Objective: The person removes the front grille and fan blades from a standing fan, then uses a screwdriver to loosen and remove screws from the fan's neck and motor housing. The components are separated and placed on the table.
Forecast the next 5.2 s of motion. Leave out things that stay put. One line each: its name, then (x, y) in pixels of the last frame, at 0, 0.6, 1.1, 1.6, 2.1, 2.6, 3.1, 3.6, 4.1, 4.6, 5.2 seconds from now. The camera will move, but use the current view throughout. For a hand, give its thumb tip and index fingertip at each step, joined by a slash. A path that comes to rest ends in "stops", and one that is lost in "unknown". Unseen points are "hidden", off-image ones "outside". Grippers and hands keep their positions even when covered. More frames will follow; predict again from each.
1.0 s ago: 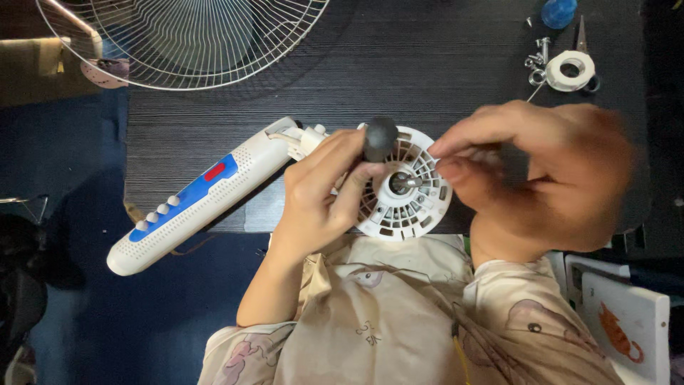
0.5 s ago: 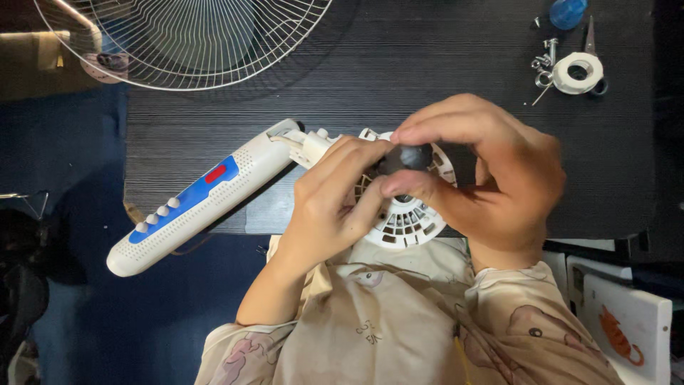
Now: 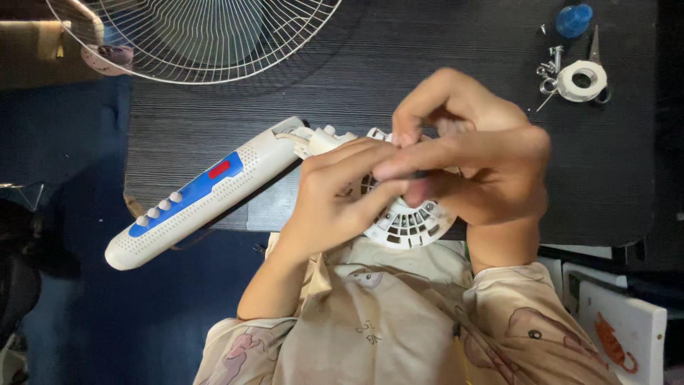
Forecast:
black-handled screwdriver: (411, 174) (393, 166) (399, 172) (396, 161) (398, 174) (415, 191) (416, 192) (411, 187) (419, 186) (448, 165) (435, 160)
white fan body with motor housing: (297, 148) (294, 147) (295, 145) (297, 144) (346, 176) (359, 185) (359, 188) (351, 194) (349, 196) (356, 190) (297, 152)
left hand: (395, 188)/(397, 158) (405, 182)/(393, 154) (409, 187)/(403, 153) (404, 187)/(397, 150) (374, 159)/(365, 142) (378, 154)/(356, 192) (373, 159)/(357, 197) (367, 169)/(358, 204) (378, 171)/(327, 187) (376, 174)/(355, 201) (365, 170)/(339, 191)
right hand: (416, 204)/(398, 161) (417, 203)/(407, 164) (420, 189)/(413, 158) (403, 174)/(407, 149) (429, 182)/(418, 169) (426, 227)/(424, 208) (432, 215)/(426, 204) (441, 191)/(441, 187) (461, 187)/(466, 188) (505, 163)/(491, 165) (492, 147)/(473, 160)

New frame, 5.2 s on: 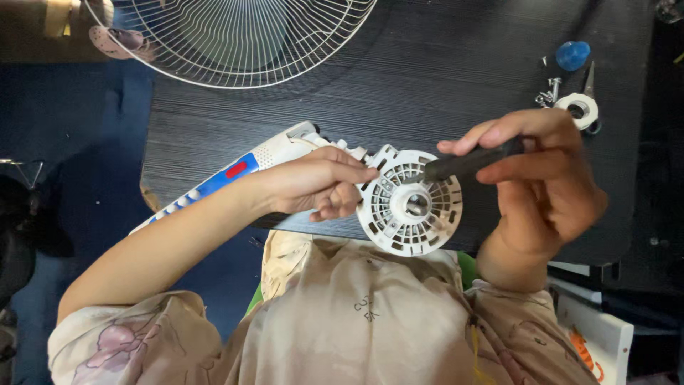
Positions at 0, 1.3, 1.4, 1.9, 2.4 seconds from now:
black-handled screwdriver: (449, 168) (474, 119) stops
left hand: (375, 171)/(348, 190) (375, 180)/(367, 200) (375, 181)/(370, 199) (372, 187)/(377, 201) (370, 181)/(388, 188)
right hand: (512, 159)/(492, 170) (410, 195)/(396, 190) (411, 194)/(397, 192) (403, 204)/(398, 198) (410, 183)/(405, 173)

